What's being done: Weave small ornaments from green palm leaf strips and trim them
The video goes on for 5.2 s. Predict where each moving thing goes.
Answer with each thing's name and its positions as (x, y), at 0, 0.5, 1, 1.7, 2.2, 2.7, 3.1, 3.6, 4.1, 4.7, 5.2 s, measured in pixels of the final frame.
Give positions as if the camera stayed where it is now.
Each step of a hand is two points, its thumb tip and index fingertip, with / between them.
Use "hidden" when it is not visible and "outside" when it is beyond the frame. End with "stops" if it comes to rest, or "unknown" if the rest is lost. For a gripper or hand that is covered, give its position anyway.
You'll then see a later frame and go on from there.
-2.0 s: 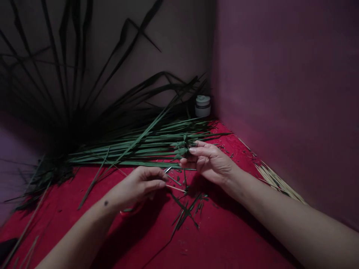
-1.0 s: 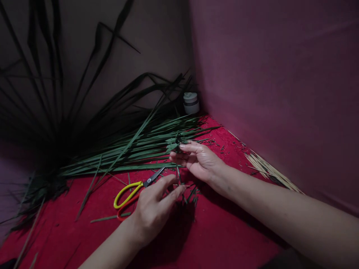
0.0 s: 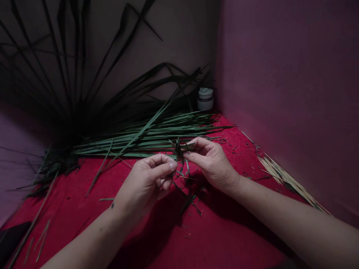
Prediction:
woven green palm leaf ornament: (179, 149) (177, 153) (173, 158) (174, 155) (179, 150) (176, 156) (180, 153) (177, 159) (176, 161) (176, 161) (179, 158)
left hand: (179, 164)/(173, 169) (178, 164)/(173, 170) (179, 164)/(167, 162) (177, 161)/(163, 154) (181, 165)/(178, 177) (178, 164)/(171, 179) (171, 157)/(172, 148) (174, 163)/(176, 161) (170, 157)/(169, 159) (169, 156)/(167, 162) (170, 157)/(168, 162)
right hand: (183, 154)/(184, 149) (184, 157)/(181, 155) (184, 163)/(178, 163) (184, 160)/(173, 155) (183, 157)/(178, 150) (179, 168)/(176, 161) (187, 161)/(181, 150) (187, 167)/(180, 155) (184, 164)/(179, 156) (186, 163)/(182, 155) (183, 158)/(181, 156)

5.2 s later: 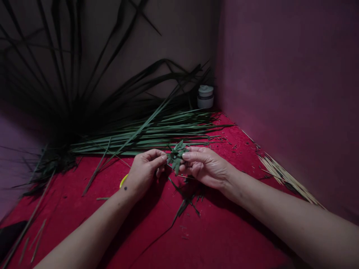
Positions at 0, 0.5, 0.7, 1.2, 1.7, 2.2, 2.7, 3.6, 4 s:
woven green palm leaf ornament: (177, 157) (181, 156) (185, 157) (181, 169) (175, 157) (173, 161) (168, 157) (171, 158) (172, 159)
left hand: (168, 156)/(167, 161) (170, 156)/(170, 156) (171, 159)/(172, 149) (169, 161)/(175, 161) (166, 156)/(172, 160) (167, 155)/(172, 162) (163, 151)/(167, 153) (168, 154)/(167, 155) (170, 160)/(166, 151)
right hand: (182, 157)/(180, 155) (189, 156)/(180, 152) (194, 157)/(183, 152) (190, 163)/(175, 160) (179, 163)/(177, 151) (180, 166)/(179, 159) (177, 161)/(180, 162) (177, 166)/(181, 164) (178, 167)/(181, 164)

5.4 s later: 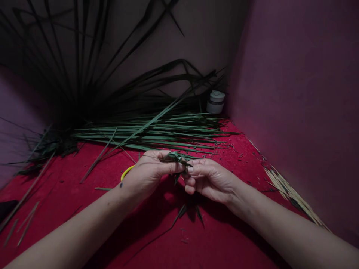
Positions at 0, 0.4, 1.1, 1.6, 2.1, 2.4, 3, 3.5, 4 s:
woven green palm leaf ornament: (178, 161) (178, 162) (183, 156) (183, 158) (186, 158) (190, 158) (189, 164) stops
left hand: (187, 167)/(188, 165) (190, 171)/(191, 170) (179, 153)/(175, 148) (179, 154)/(174, 156) (183, 159)/(178, 163) (185, 165)/(186, 166) (185, 166)/(186, 167) (183, 164)/(186, 167) (182, 163)/(185, 166)
right hand: (187, 171)/(185, 170) (190, 177)/(186, 177) (191, 161)/(193, 161) (191, 160)/(194, 160) (191, 164)/(192, 158) (191, 161)/(190, 159) (189, 166)/(187, 165) (190, 167)/(191, 167) (187, 171)/(183, 166)

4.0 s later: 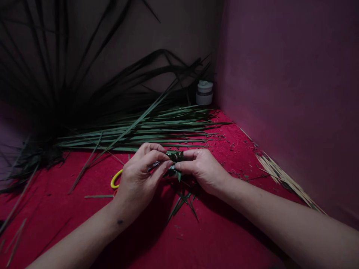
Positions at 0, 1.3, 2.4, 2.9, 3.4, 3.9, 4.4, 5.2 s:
woven green palm leaf ornament: (176, 163) (177, 168) (176, 167) (175, 164) (174, 168) (177, 178) (181, 185) (174, 159)
left hand: (169, 161)/(172, 165) (177, 166)/(174, 164) (176, 164)/(173, 165) (174, 163)/(169, 163) (176, 163)/(174, 167) (176, 173)/(176, 176) (179, 180)/(185, 182) (172, 157)/(170, 157)
right hand: (175, 169)/(171, 164) (174, 170)/(170, 163) (176, 169)/(173, 157) (178, 162)/(179, 152) (179, 161)/(174, 166) (177, 166)/(175, 174) (179, 175)/(177, 183) (177, 152)/(177, 146)

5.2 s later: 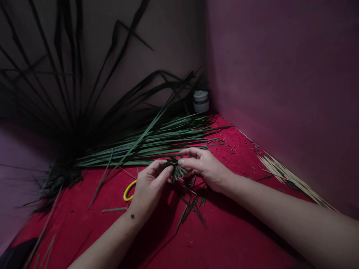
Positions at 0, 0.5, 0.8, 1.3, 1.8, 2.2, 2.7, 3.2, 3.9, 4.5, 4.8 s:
woven green palm leaf ornament: (177, 169) (179, 172) (179, 166) (179, 167) (177, 166) (177, 168) (178, 168) (178, 167) (177, 167) (179, 171) (183, 179)
left hand: (175, 167)/(174, 167) (177, 166)/(177, 167) (175, 165)/(174, 165) (178, 166)/(177, 171) (173, 165)/(171, 167) (173, 164)/(172, 167) (174, 167)/(173, 169) (173, 164)/(175, 170) (176, 168)/(173, 171) (174, 171)/(172, 173) (179, 176)/(176, 178)
right hand: (178, 162)/(179, 156) (182, 170)/(179, 165) (174, 179)/(178, 161) (178, 174)/(175, 164) (175, 175)/(174, 159) (179, 174)/(177, 162) (177, 177)/(177, 163) (181, 168)/(179, 165) (182, 170)/(180, 159) (187, 165)/(179, 152) (186, 175)/(179, 168)

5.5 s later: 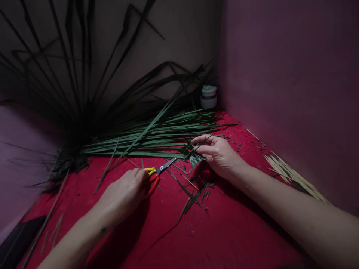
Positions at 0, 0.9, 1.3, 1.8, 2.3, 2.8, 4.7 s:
woven green palm leaf ornament: (192, 154) (192, 150) (190, 153) (190, 153) (190, 154) (190, 155) (189, 164)
scissors with yellow and orange handles: (155, 174) (160, 178) (161, 178) (161, 179) (162, 180) (162, 181) (153, 180)
left hand: (147, 182)/(146, 184) (154, 192)/(155, 189) (153, 192)/(154, 189) (154, 193)/(154, 189) (156, 195)/(157, 187) (158, 195)/(157, 191) (156, 185)/(156, 179)
right hand: (195, 149)/(194, 142) (197, 149)/(198, 143) (194, 153)/(196, 147) (194, 153)/(196, 148) (194, 154)/(196, 148) (193, 154)/(197, 148) (190, 159)/(189, 151)

